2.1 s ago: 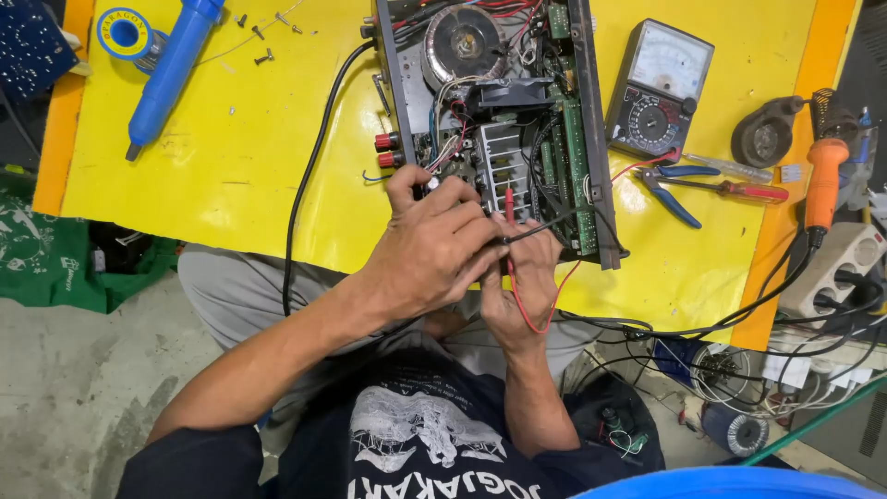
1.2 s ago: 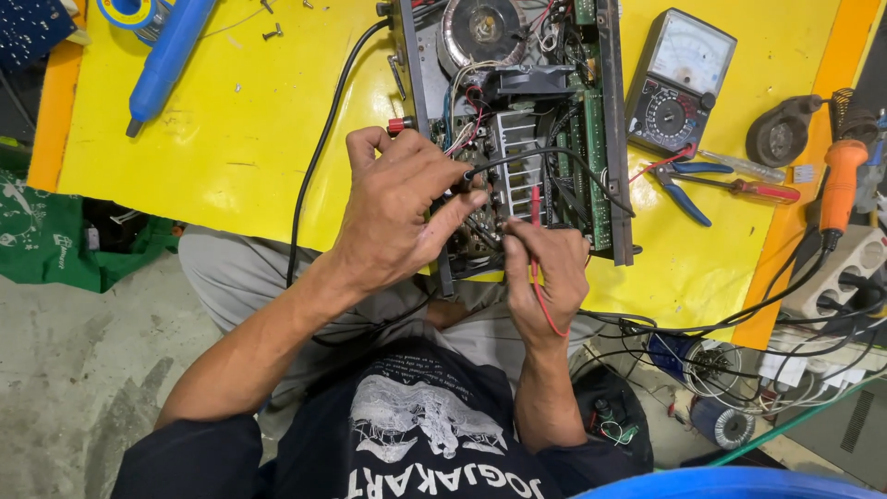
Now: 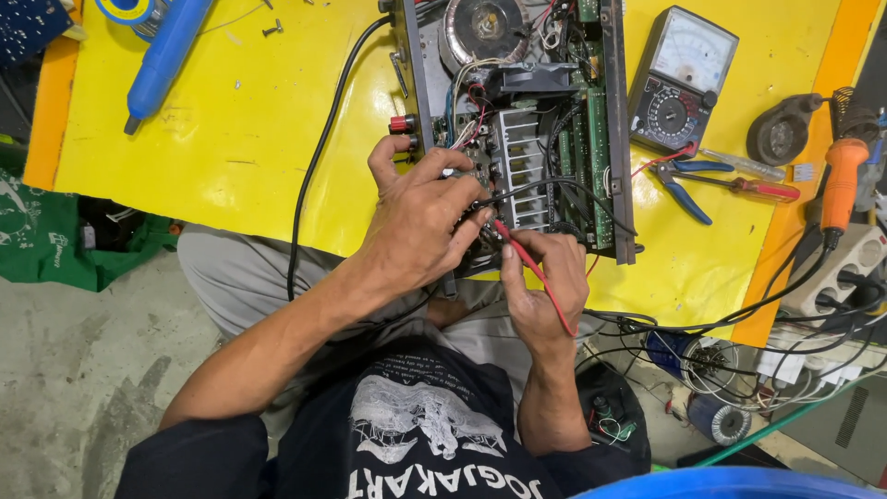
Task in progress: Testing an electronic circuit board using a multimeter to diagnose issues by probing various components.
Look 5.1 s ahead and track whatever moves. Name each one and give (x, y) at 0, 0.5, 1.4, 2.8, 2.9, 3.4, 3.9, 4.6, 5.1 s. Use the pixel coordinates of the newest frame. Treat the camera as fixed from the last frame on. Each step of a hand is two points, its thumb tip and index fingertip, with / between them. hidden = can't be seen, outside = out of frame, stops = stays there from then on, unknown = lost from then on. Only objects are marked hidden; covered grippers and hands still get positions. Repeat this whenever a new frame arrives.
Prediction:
red multimeter probe: (509, 238) (500, 226) (501, 225) (524, 277) (508, 267) (562, 258) (515, 245) (501, 221) (497, 217)
left hand: (489, 203)/(483, 199) (489, 206)/(483, 202) (488, 211)/(483, 209) (492, 235)/(479, 225) (497, 263)/(488, 252) (497, 234)/(486, 223) (485, 191)/(483, 185) (487, 196)/(482, 191) (485, 194)/(481, 192)
right hand: (508, 242)/(512, 234) (497, 226)/(509, 227) (498, 222)/(506, 225) (521, 291)/(523, 276) (502, 289)/(504, 273) (561, 261)/(553, 243) (512, 254)/(518, 242) (501, 232)/(504, 226) (498, 226)/(498, 219)

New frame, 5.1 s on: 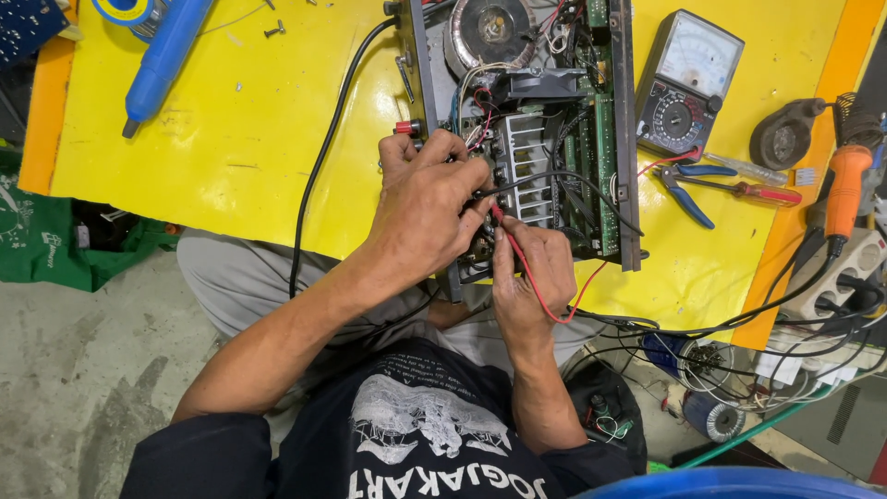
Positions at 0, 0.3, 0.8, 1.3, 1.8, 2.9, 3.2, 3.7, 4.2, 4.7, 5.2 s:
red multimeter probe: (500, 218) (501, 218) (501, 219) (503, 220) (530, 277) (514, 260) (505, 257) (503, 258) (511, 257) stops
black multimeter probe: (478, 194) (478, 195) (478, 196) (479, 194) (477, 218) (485, 233) stops
left hand: (488, 195)/(484, 193) (488, 194)/(484, 192) (488, 196)/(485, 194) (489, 194)/(486, 192) (499, 220)/(488, 213) (495, 235)/(491, 229) stops
right hand: (500, 227)/(501, 220) (500, 227)/(502, 220) (500, 228)/(502, 221) (504, 226)/(508, 221) (528, 275)/(533, 270) (510, 258)/(512, 254) (504, 259)/(504, 257) (505, 262)/(505, 262) (510, 256)/(513, 255) stops

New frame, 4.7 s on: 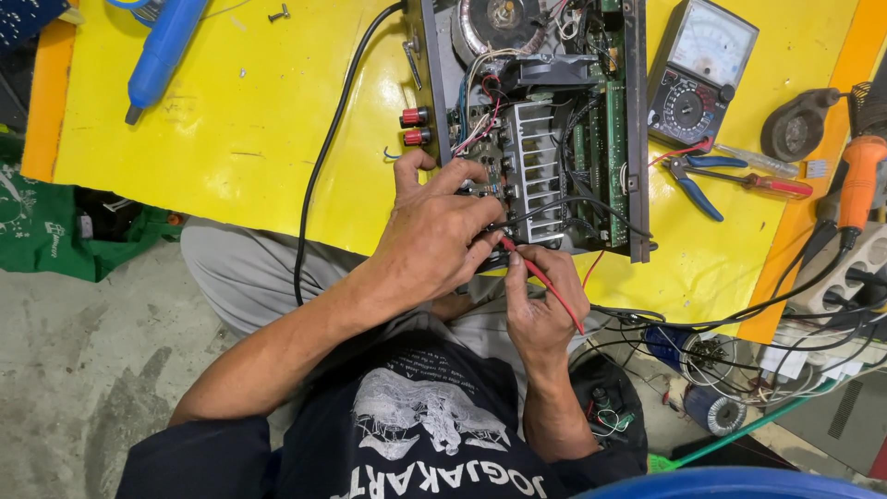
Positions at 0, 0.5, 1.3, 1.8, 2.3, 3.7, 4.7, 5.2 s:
red multimeter probe: (517, 254) (517, 255) (526, 264) (509, 226) (502, 221) (501, 213) stops
black multimeter probe: (492, 227) (491, 230) (492, 226) (485, 187) stops
left hand: (496, 229)/(498, 223) (495, 232)/(498, 226) (498, 228)/(501, 222) (492, 192)/(495, 183) (491, 191)/(491, 186) stops
right hand: (516, 250)/(519, 249) (512, 251)/(516, 251) (525, 261)/(530, 260) (509, 232)/(512, 229) (503, 229)/(505, 225) stops

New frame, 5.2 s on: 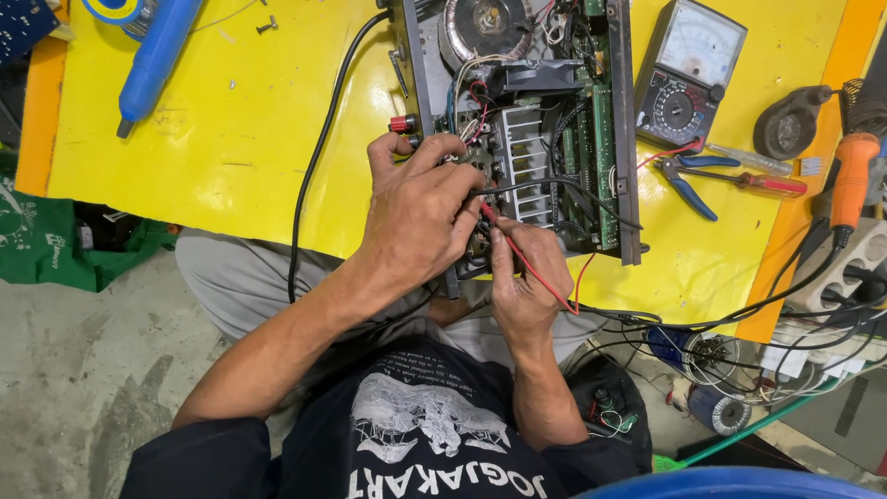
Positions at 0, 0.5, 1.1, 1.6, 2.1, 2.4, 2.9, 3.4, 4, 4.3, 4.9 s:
red multimeter probe: (492, 216) (492, 218) (499, 213) (495, 206) (494, 205) (493, 203) (495, 203) stops
left hand: (479, 193)/(481, 190) (476, 195)/(480, 190) (479, 189)/(486, 183) stops
right hand: (495, 227)/(498, 226) (495, 226)/(496, 231) (499, 224)/(500, 224) (493, 214)/(492, 209) (491, 215)/(491, 208) (492, 214)/(491, 209) (492, 213)/(492, 208) stops

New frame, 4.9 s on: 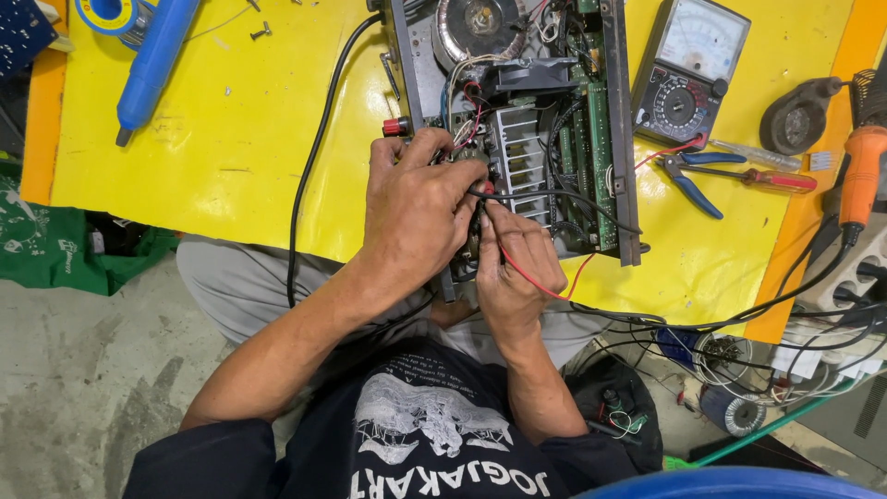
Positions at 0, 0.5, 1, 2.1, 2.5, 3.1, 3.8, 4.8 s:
red multimeter probe: (488, 197) (501, 211) (503, 223) (501, 216) stops
right hand: (486, 214)/(486, 203) (503, 222)/(500, 215) (504, 232)/(507, 226) (503, 219)/(504, 219) stops

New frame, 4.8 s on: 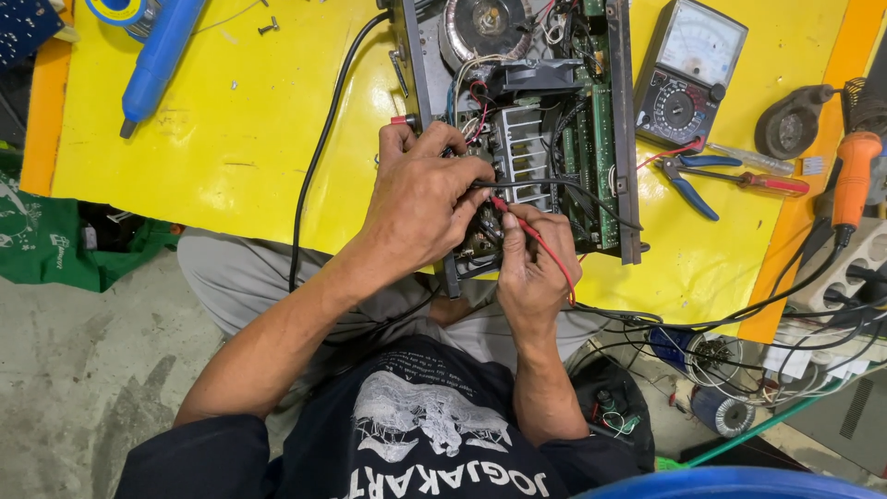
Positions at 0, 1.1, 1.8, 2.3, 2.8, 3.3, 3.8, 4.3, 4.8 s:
red multimeter probe: (507, 211) (507, 232) (507, 231) (507, 231) (518, 231) (506, 243) (495, 247) stops
black multimeter probe: (478, 184) (481, 202) (481, 201) (481, 200) (476, 197) (474, 214) (480, 227) stops
left hand: (482, 185)/(488, 182) (486, 206)/(491, 198) (484, 205)/(491, 198) (485, 206)/(491, 198) (486, 202)/(490, 193) (480, 225)/(483, 207) (480, 233)/(481, 224) stops
right hand: (511, 213)/(509, 213) (509, 233)/(507, 233) (510, 232)/(509, 232) (509, 231)/(509, 231) (521, 238)/(524, 225) (507, 255)/(511, 244) (495, 257)/(500, 246) stops

